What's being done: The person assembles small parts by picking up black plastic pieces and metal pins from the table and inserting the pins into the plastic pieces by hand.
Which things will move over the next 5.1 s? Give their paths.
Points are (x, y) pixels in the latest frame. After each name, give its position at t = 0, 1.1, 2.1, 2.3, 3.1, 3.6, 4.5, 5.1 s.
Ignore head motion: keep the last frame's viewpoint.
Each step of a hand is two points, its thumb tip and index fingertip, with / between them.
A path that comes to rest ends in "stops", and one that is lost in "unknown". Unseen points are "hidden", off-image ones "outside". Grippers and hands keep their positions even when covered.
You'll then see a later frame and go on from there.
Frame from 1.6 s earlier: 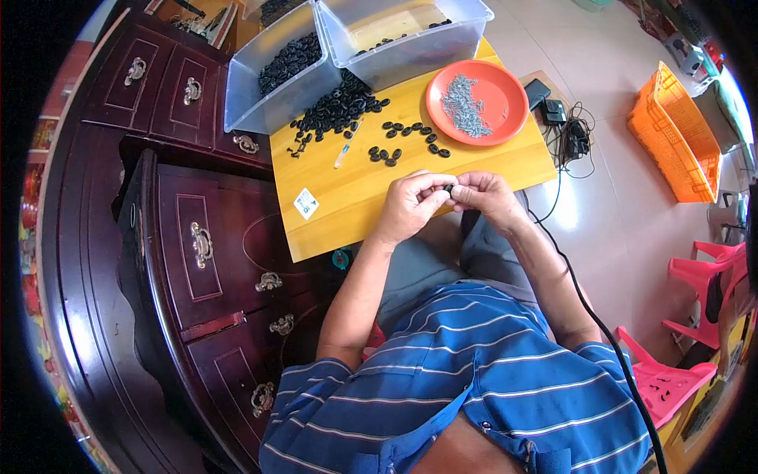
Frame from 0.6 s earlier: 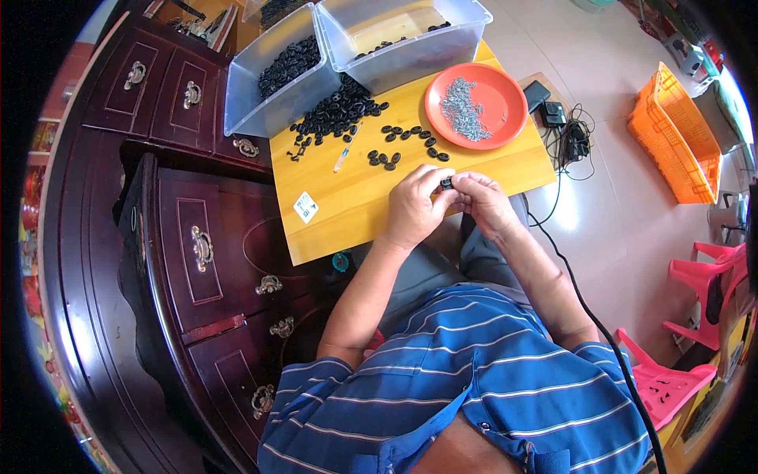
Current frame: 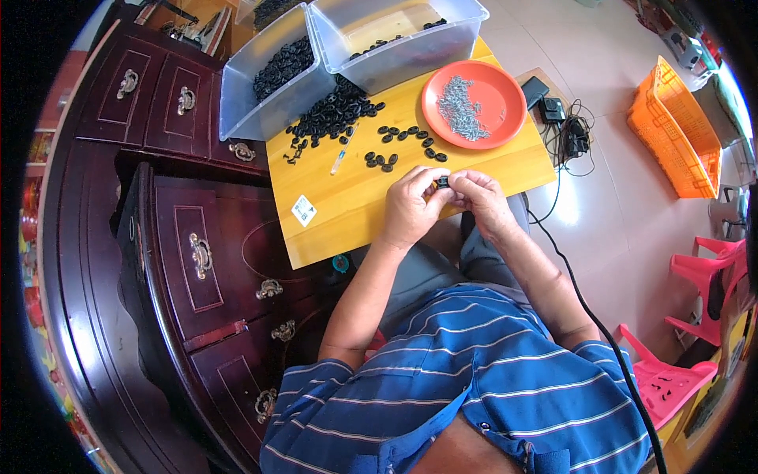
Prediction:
small screwdriver with clear blue handle: (340, 159) (340, 159) (340, 159) (340, 159) (340, 159) (337, 168) (333, 182) (336, 182)
batch of black oval plastic pieces: (405, 146) (405, 146) (405, 146) (405, 146) (405, 146) (405, 146) (379, 138) (384, 122)
left hand: (449, 191)/(447, 174) (452, 196)/(450, 176) (445, 195)/(445, 180) (441, 198)/(441, 185) (316, 109)/(317, 105) (342, 149)/(334, 143) (339, 193)/(335, 188) (340, 192)/(336, 188)
right hand: (454, 177)/(450, 184) (455, 179)/(450, 185) (454, 181)/(449, 187) (449, 183)/(445, 191) (439, 188)/(440, 184) (426, 197)/(428, 157) (381, 141)/(370, 124) (377, 190)/(364, 161)

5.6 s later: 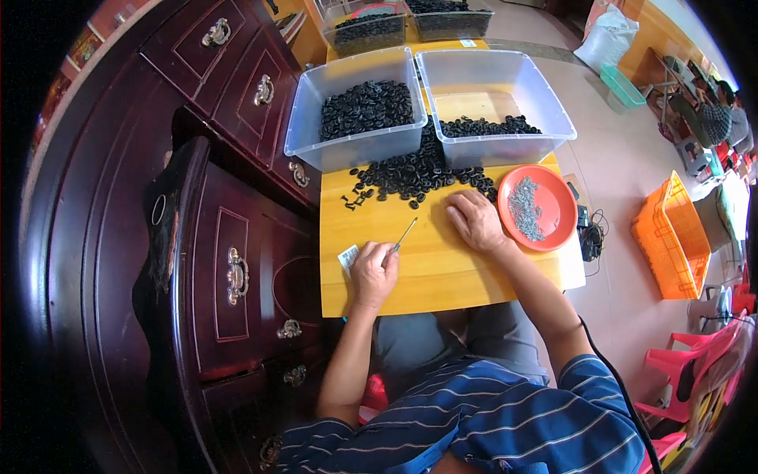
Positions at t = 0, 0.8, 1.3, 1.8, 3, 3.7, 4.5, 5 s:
batch of black oval plastic pieces: (477, 185) (477, 180) (476, 179) (476, 179) (479, 202) (467, 217) (479, 269) (489, 314)
left hand: (395, 254)/(393, 247) (391, 253)/(390, 248) (394, 253)/(393, 248) (393, 254)/(391, 245) (479, 213)/(481, 180) (485, 224)/(485, 203) (492, 274)/(489, 239) (501, 318)/(507, 301)
right hand: (451, 213)/(452, 203) (450, 229)/(462, 201) (447, 216)/(457, 190) (475, 211)/(490, 186) (486, 193)/(487, 176) (517, 271)/(498, 269) (480, 274)/(448, 287) (488, 282)/(472, 282)

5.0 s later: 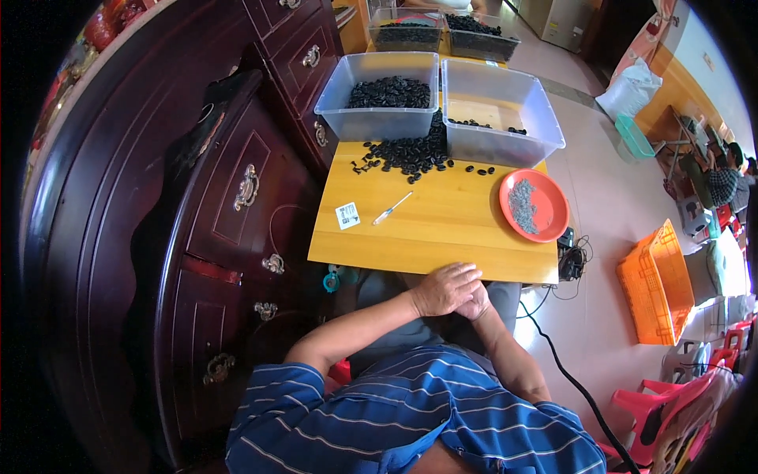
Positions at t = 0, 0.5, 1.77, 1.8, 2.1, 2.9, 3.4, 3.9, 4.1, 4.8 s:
batch of black oval plastic pieces: (459, 293) (452, 324) hidden hidden hidden hidden hidden hidden hidden hidden
handful of black oval plastic pieces: hidden hidden hidden hidden hidden hidden (481, 140) (469, 100) (473, 98) (445, 201)
left hand: (470, 297)/(477, 283) (464, 328)/(474, 316) (388, 208)/(388, 199) (386, 202)/(387, 192) (460, 99)/(463, 96) (511, 148)/(492, 155) (501, 146)/(493, 152) (490, 87)/(483, 96) (494, 78)/(490, 91) (450, 188)/(450, 188)
right hand: (464, 270)/(449, 266) (451, 297)/(437, 294) (431, 162)/(421, 156) (432, 161)/(422, 155) (486, 141)/(470, 159) (500, 137)/(492, 157) (496, 134)/(487, 152) (487, 170)/(477, 169) (480, 204)/(475, 198) (450, 216)/(462, 200)

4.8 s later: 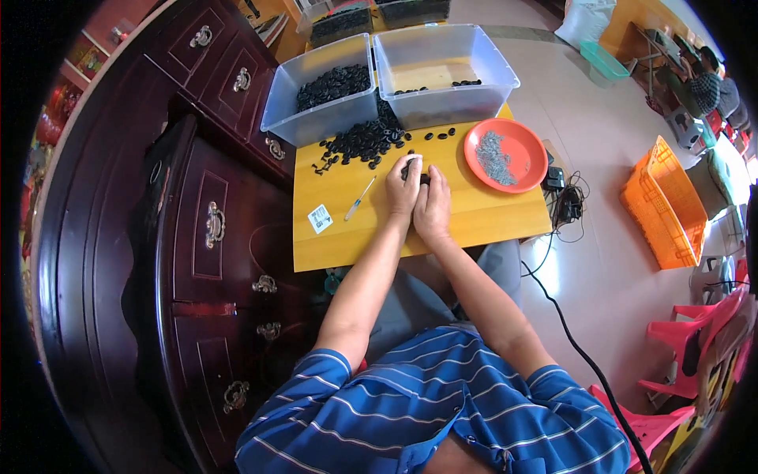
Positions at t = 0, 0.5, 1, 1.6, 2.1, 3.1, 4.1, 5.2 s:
orange plate of metal pins: (506, 155) (506, 155) (506, 155) (477, 164) stops
left hand: (417, 160)/(418, 159) (396, 160)/(411, 157) (383, 145)/(397, 141) (373, 171)/(387, 168) (390, 190)/(395, 190) (387, 201)/(391, 198) (427, 201)/(425, 194) (425, 209)/(425, 195)
right hand: (425, 187)/(433, 168) (468, 198)/(471, 178) (479, 190)/(479, 174) (458, 213)/(454, 199) (467, 206)/(462, 203) (466, 213)/(464, 209) (463, 214)/(460, 210) (459, 214)/(458, 208)

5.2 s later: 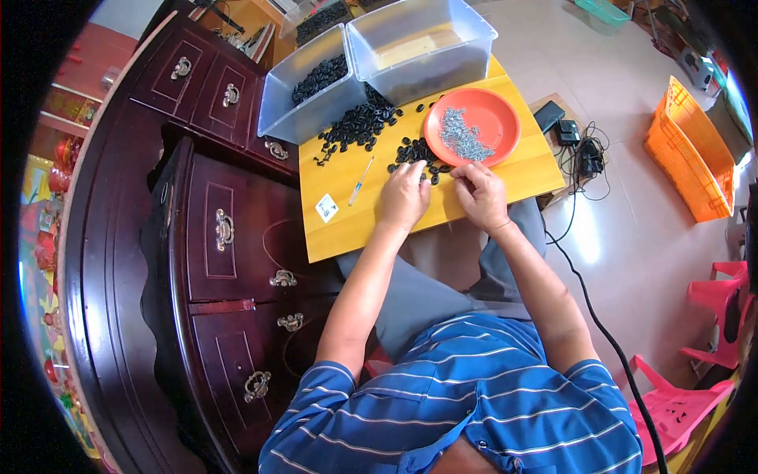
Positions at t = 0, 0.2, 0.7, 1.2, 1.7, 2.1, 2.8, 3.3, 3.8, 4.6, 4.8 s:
small black plastic piece: (423, 177) (423, 175) (444, 174) (459, 174) (487, 187) (490, 181) (485, 178) (444, 216) (431, 203) (444, 198) (444, 200)
pinch of small metal pins: hidden hidden hidden hidden hidden (496, 134) (467, 152) (439, 214) (426, 202) (438, 197) (438, 196)
left hand: (427, 181)/(426, 168) (424, 180)/(421, 168) (436, 174)/(437, 171) (453, 159)/(454, 154) (492, 128)/(495, 123) (495, 135)/(496, 131) (467, 153)/(464, 150) (435, 217)/(432, 214) (421, 204)/(423, 204) (433, 195)/(434, 195) (431, 196)/(432, 195)
right hand: (461, 181)/(458, 175) (461, 179)/(458, 175) (455, 185)/(457, 178) (461, 180)/(466, 180) (492, 189)/(491, 183) (492, 184)/(489, 181) (488, 175)/(483, 173) (448, 210)/(446, 216) (435, 203)/(433, 207) (446, 197)/(446, 187) (447, 199)/(447, 190)

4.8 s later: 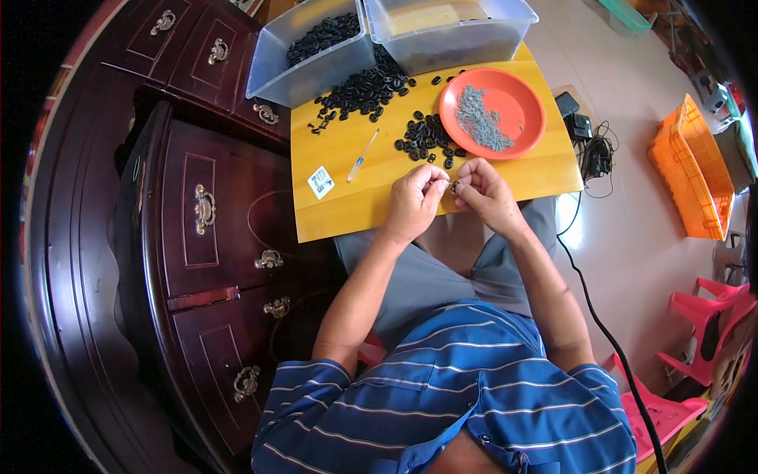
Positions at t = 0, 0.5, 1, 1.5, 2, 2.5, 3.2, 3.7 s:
left hand: (443, 182)/(443, 180) (446, 185)/(443, 185) (415, 179)/(412, 166) (426, 175)/(422, 168) (424, 181)/(427, 167) (431, 186)/(433, 172) (423, 185)/(423, 167) (437, 193)/(440, 174)

